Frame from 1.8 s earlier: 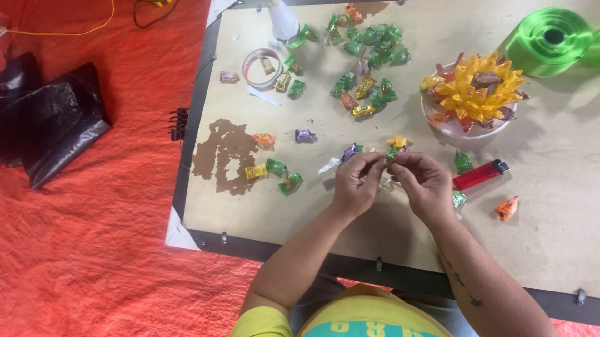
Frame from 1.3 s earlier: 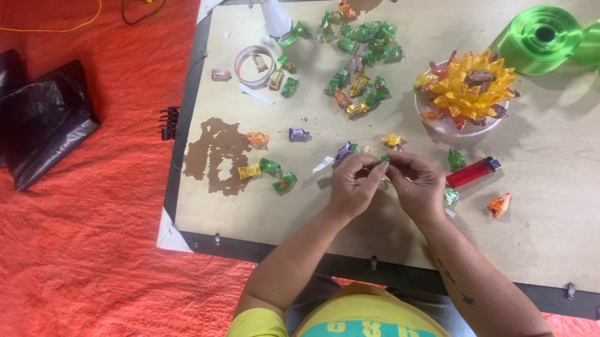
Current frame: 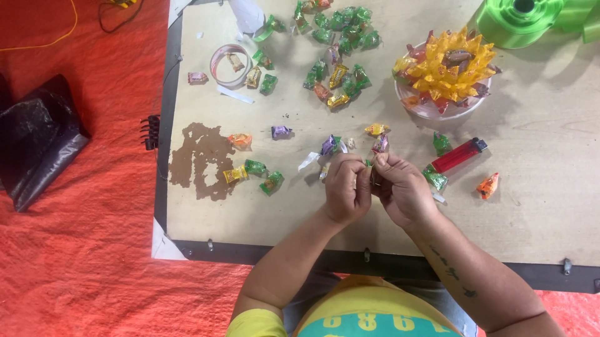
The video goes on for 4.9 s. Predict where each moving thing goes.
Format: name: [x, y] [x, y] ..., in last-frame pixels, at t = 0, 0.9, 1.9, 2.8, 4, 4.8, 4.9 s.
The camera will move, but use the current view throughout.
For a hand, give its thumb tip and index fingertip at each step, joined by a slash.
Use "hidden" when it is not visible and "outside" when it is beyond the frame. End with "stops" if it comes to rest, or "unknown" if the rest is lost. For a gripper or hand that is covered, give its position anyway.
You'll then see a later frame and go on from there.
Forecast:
right hand: [381, 158]/[376, 165] [369, 167]/[379, 147] [390, 151]/[382, 168] [380, 161]/[380, 156] [377, 153]/[376, 161] [381, 164]/[370, 167] [383, 165]/[371, 167]

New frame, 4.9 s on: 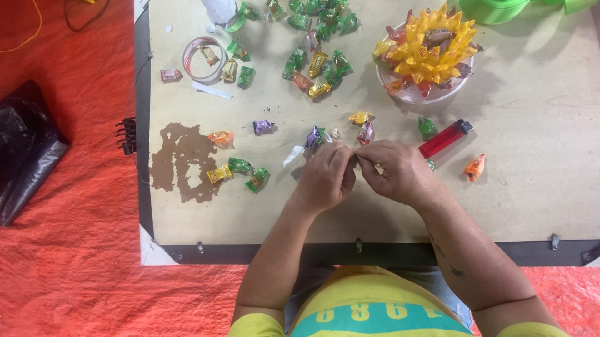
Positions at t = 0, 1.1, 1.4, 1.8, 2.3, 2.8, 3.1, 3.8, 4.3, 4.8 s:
green-wrapped candy: [356, 157] [356, 151] [356, 159] [360, 159] [358, 154] [355, 155] [357, 160] [363, 147] [357, 150] [342, 146]
left hand: [351, 163]/[354, 160] [353, 153]/[354, 144] [348, 158]/[354, 151] [354, 154]/[361, 157] [350, 152]/[356, 149] [351, 153]/[352, 144] [347, 158]/[351, 154] [325, 141]/[331, 132] [342, 148]/[345, 136] [341, 149]/[341, 148]
right hand: [366, 155]/[355, 158] [363, 152]/[357, 146] [363, 158]/[355, 157] [358, 160]/[358, 159] [359, 155]/[359, 144] [356, 158]/[354, 142] [356, 163]/[352, 149] [363, 154]/[365, 130] [358, 155]/[360, 132] [340, 159]/[344, 136]

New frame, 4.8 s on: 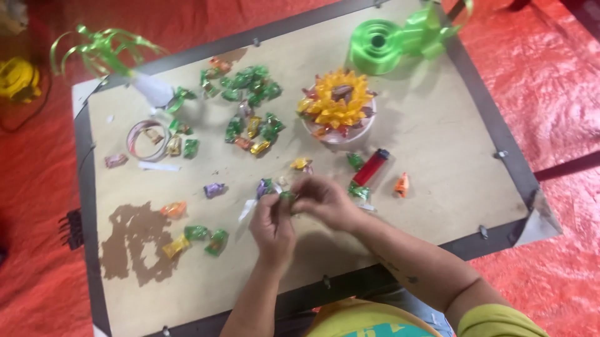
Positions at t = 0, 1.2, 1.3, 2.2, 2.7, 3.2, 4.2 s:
green-wrapped candy: [288, 197] [279, 199] [282, 203] [288, 207] [305, 193] [297, 192] [293, 198]
left hand: [287, 199]/[287, 198] [274, 198]/[278, 200] [275, 202]/[279, 206] [275, 203]/[281, 208] [292, 203]/[294, 190] [290, 201]/[288, 191] [287, 199]/[288, 193]
right hand: [288, 209]/[287, 188] [285, 206]/[278, 202] [288, 210]/[282, 209] [291, 219]/[291, 225] [310, 197]/[312, 178] [309, 196]/[308, 173] [317, 183]/[312, 181]

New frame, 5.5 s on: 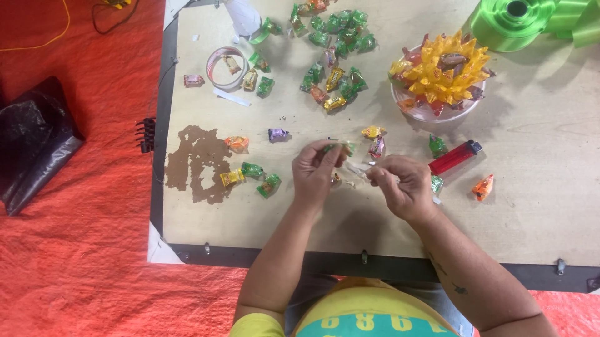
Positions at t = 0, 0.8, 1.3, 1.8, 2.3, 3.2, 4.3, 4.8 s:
green-wrapped candy: [339, 149] [361, 166] [367, 160] [369, 165] [364, 160] [364, 164] [363, 161] [360, 162]
left hand: [339, 150]/[341, 148] [360, 168]/[358, 159] [360, 165]/[357, 159] [361, 164]/[360, 159] [358, 166]/[360, 157] [356, 164]/[359, 157] [352, 152]/[356, 154] [342, 143]/[347, 156]
right hand: [373, 166]/[367, 179] [368, 178]/[364, 158] [360, 172]/[373, 155] [374, 164]/[370, 154] [371, 162]/[368, 158] [371, 164]/[367, 159] [360, 173]/[365, 158] [364, 168]/[365, 157]

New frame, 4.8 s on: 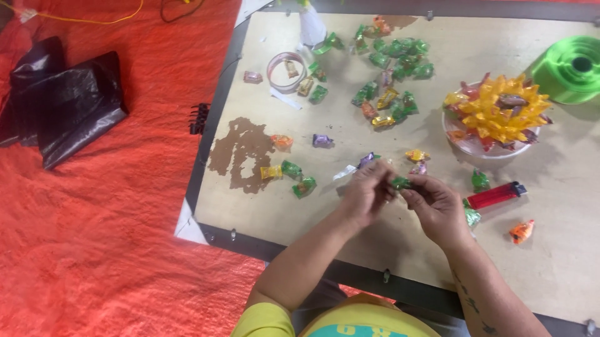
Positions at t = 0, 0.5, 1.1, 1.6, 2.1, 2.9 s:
green-wrapped candy: [401, 183] [409, 185] [408, 187] [407, 191] [404, 189] [392, 174]
left hand: [387, 162]/[390, 175] [409, 179]/[409, 176] [404, 179]/[404, 180] [404, 183]/[406, 184] [388, 171]/[394, 181] [381, 163]/[384, 168]
right hand: [404, 190]/[406, 180] [406, 189]/[406, 171] [399, 193]/[402, 169] [402, 191]/[394, 194] [394, 188]/[391, 208] [408, 189]/[406, 192]

